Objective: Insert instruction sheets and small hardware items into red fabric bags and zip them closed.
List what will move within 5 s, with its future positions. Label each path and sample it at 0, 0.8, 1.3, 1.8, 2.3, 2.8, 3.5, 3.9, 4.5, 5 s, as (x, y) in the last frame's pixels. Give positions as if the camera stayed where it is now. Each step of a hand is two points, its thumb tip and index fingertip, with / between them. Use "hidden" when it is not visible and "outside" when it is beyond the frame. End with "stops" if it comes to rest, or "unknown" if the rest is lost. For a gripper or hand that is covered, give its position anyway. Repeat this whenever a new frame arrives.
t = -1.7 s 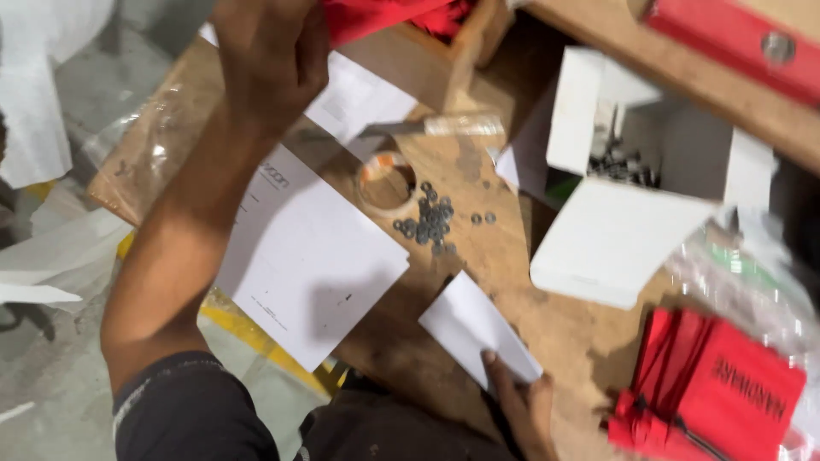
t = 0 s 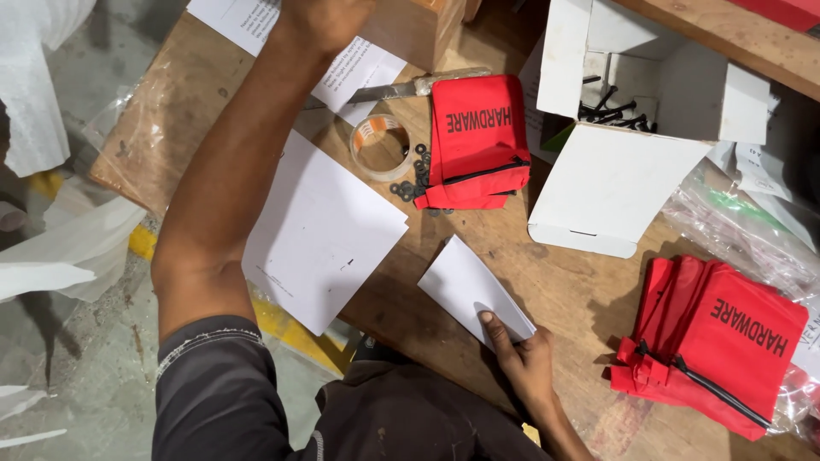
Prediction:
folded white instruction sheet: (474, 292) (474, 293) (492, 279) (588, 285) (555, 308) (500, 264) (488, 285) (488, 285) (488, 285) (490, 247)
red HARDWARE zip bag: (478, 128) (478, 128) (478, 128) (477, 189) (477, 241) (435, 244) (415, 254) (422, 253) (448, 248) (447, 268)
left hand: (401, 6)/outside (420, 37)/(403, 12) unknown
right hand: (486, 316)/(481, 327) (487, 323)/(484, 321) (504, 313)/(500, 312) (576, 311)/(608, 302) (543, 333)/(544, 325) (479, 312)/(472, 308) (485, 299)/(472, 317) (479, 302)/(475, 305) (501, 302)/(501, 299) (526, 263)/(503, 232)

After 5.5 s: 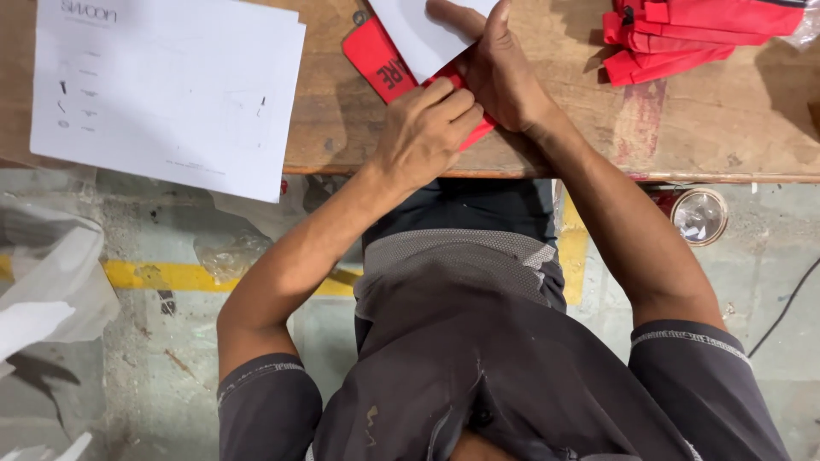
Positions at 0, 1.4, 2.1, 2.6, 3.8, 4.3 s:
folded white instruction sheet: (429, 23) (437, 13) outside (460, 59) stops
red HARDWARE zip bag: (407, 79) (402, 79) (419, 76) (386, 77) (395, 68) (396, 72)
left hand: (462, 112)/(471, 103) (472, 100)/(475, 103) (447, 101)/(451, 99) (452, 94)/(442, 94) (456, 100)/(463, 76) (453, 97)/(475, 57)
right hand: (511, 14)/(433, 6) outside (525, 15)/outside (517, 67)/(536, 7) (474, 106)/(477, 92) (476, 100)/(475, 88)

